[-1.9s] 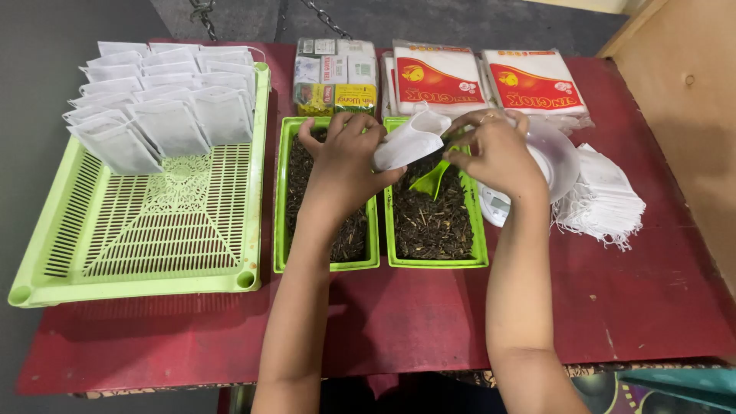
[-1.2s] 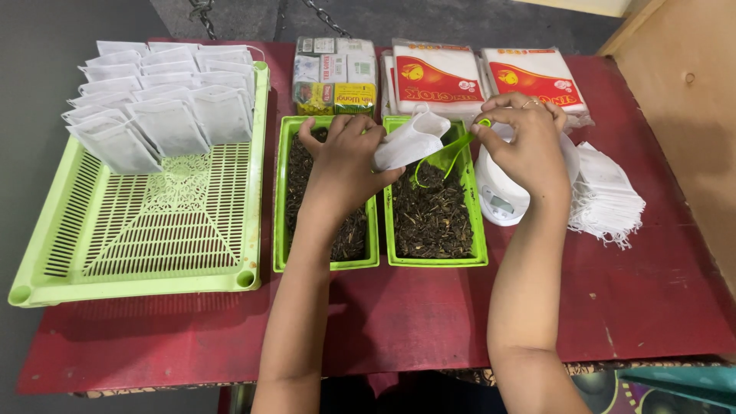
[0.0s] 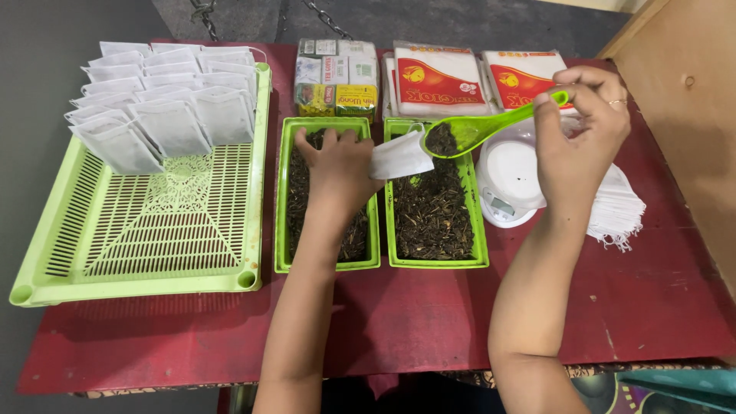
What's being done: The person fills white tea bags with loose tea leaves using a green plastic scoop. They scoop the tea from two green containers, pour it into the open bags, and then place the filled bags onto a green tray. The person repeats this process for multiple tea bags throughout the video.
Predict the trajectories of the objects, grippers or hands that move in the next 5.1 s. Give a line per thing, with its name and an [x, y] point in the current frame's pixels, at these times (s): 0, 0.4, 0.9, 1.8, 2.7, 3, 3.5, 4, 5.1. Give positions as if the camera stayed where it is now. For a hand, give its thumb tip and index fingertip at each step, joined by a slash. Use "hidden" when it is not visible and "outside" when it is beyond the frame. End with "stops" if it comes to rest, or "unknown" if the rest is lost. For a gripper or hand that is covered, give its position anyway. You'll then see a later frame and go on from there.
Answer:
green plastic scoop: [489, 124] [467, 126] [467, 127] [492, 121] [440, 168] [434, 171] stops
white drawstring tea bag: [401, 155] [410, 158] [410, 156] [404, 152] [413, 136] [424, 126] [420, 143] [418, 128] [432, 100]
left hand: [381, 182]/[368, 159] [397, 190]/[382, 167] [398, 189]/[382, 164] [390, 180]/[375, 163] [392, 164]/[381, 142] [405, 155]/[386, 127] [424, 170]/[407, 131] [418, 139]/[410, 130] [415, 149]/[408, 143]
right hand: [546, 96]/[541, 96] [501, 106]/[501, 110] [498, 110]/[497, 111] [544, 93]/[541, 92] [459, 143]/[467, 131] [427, 158]/[432, 132] [440, 139]/[443, 137] [426, 152]/[428, 137] [422, 150]/[420, 136]

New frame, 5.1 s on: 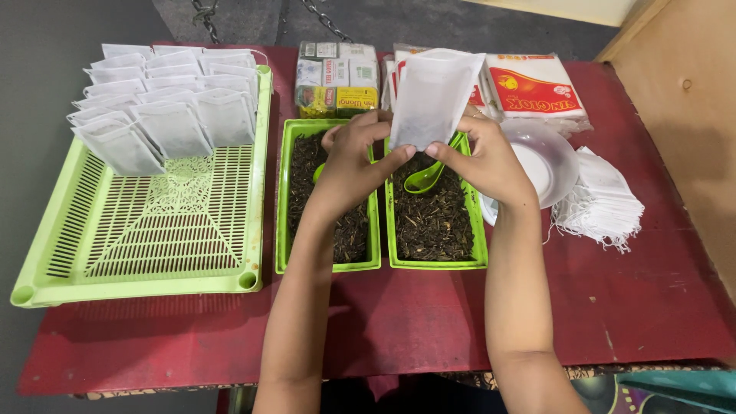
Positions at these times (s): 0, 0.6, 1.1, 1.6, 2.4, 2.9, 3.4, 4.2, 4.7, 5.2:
white drawstring tea bag: [432, 101] [420, 122] [428, 130] [418, 125] [420, 125] [418, 126] [416, 122] [431, 116] [514, 107] [552, 122]
left hand: [415, 149]/[409, 143] [415, 160]/[401, 142] [415, 149]/[412, 144] [414, 142]/[402, 140] [404, 134]/[397, 146] [385, 128]/[383, 128] [390, 124]/[384, 126] [404, 112]/[402, 117] [488, 107]/[485, 107] [528, 117]/[525, 116]
right hand: [422, 151]/[420, 137] [420, 166]/[421, 136] [428, 145]/[431, 148] [417, 146]/[419, 144] [424, 135]/[421, 133] [440, 126]/[442, 130] [436, 118]/[445, 119] [455, 116]/[461, 116] [541, 111]/[545, 108] [577, 130]/[579, 125]

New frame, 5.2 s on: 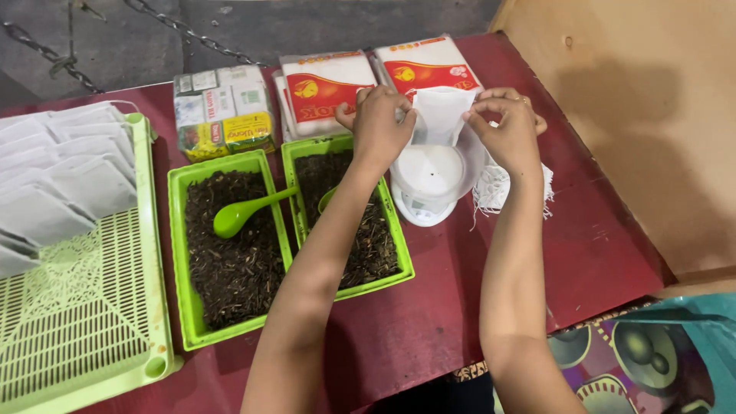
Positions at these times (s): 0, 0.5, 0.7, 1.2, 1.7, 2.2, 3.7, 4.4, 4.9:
white drawstring tea bag: [440, 116] [436, 122] [435, 119] [431, 118] [431, 118] [431, 118] [403, 106] [183, 146] [81, 201]
left hand: [414, 117]/[412, 116] [413, 119]/[413, 120] [412, 115]/[413, 117] [402, 109]/[402, 106] [387, 116]/[388, 112] [400, 112]/[400, 114] [380, 109]/[374, 103] [160, 149]/[157, 150] [49, 199]/[46, 197]
right hand: [467, 117]/[468, 112] [460, 125]/[459, 121] [458, 120]/[456, 117] [474, 119]/[475, 109] [489, 122]/[488, 114] [467, 122]/[465, 113] [426, 108]/[432, 103] [211, 139]/[215, 134] [103, 193]/[108, 189]

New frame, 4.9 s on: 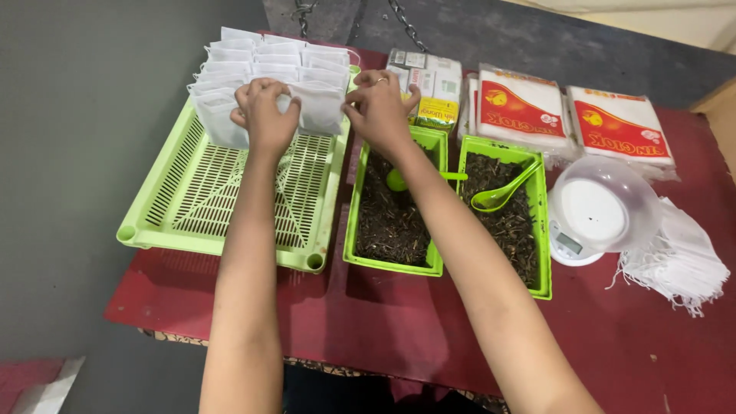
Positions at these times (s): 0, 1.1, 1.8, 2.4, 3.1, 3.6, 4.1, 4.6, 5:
white drawstring tea bag: hidden hidden hidden hidden hidden [675, 205] [673, 208] [698, 189] [619, 148]
left hand: [297, 100]/[295, 98] [284, 113]/[274, 97] [416, 104]/[419, 102] [588, 149]/[596, 151] [663, 207]/[662, 199] [655, 222]/[650, 209] [662, 220]/[665, 200] [689, 180]/[692, 176] [601, 134]/[599, 128]
right hand: [340, 110]/[342, 109] [345, 117]/[348, 116] [447, 111]/[445, 110] [632, 151]/[627, 146] [670, 206]/[675, 196] [664, 220]/[671, 210] [676, 209]/[676, 205] [717, 179]/[709, 176] [626, 156]/[642, 129]

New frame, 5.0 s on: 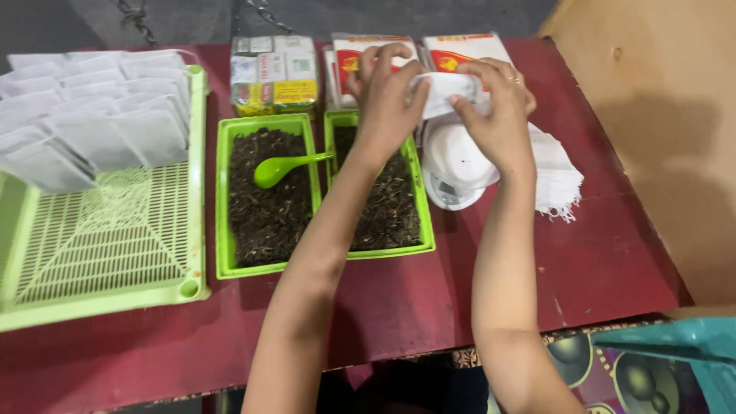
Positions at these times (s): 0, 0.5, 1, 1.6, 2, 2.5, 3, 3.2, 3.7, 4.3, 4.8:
white drawstring tea bag: [446, 94] [337, 115] [335, 136] [332, 141] [339, 142] [342, 122] [333, 124] [341, 145] [331, 129] [328, 123] [332, 130]
left hand: [427, 84]/[426, 79] [311, 104]/[314, 103] [307, 120]/[312, 125] [303, 128]/[308, 136] [314, 133]/[317, 131] [337, 142]/[318, 135] [345, 139]/[334, 128] [338, 139]/[332, 131] [334, 143]/[330, 134] [317, 122]/[311, 113] [317, 118]/[309, 113]
right hand: [453, 100]/[457, 71] [364, 124]/[344, 99] [362, 154]/[342, 124] [353, 149]/[340, 127] [352, 137]/[346, 131] [361, 113]/[359, 109] [346, 133]/[345, 133] [350, 133]/[348, 131] [345, 136]/[344, 135] [359, 125]/[348, 91] [351, 116]/[356, 111]

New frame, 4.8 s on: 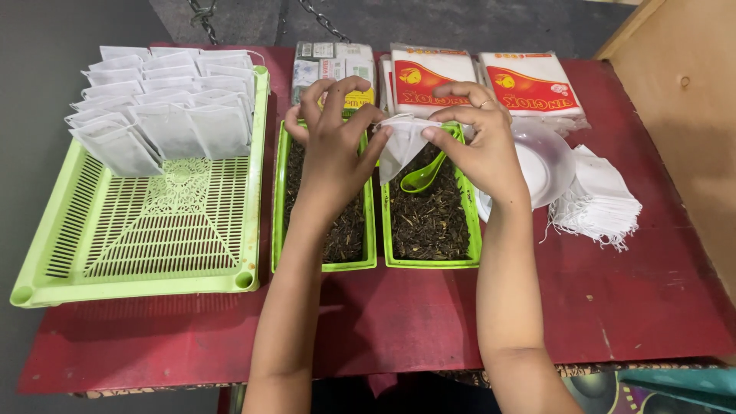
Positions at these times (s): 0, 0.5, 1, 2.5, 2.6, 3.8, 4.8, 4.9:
white drawstring tea bag: [403, 141] [404, 141] [409, 130] [420, 130] [415, 132] [395, 152] [389, 145] [389, 145]
left hand: [391, 130]/[382, 124] [393, 129]/[386, 137] [394, 121]/[381, 128] [416, 157]/[397, 123] [425, 170]/[402, 119] [393, 171]/[386, 145] [373, 165]/[361, 141] [374, 162]/[362, 142]
right hand: [424, 130]/[428, 125] [426, 127]/[431, 127] [416, 130]/[419, 126] [435, 116]/[431, 106] [427, 123]/[424, 113] [415, 144]/[415, 134] [456, 154]/[461, 140] [456, 154]/[461, 144]

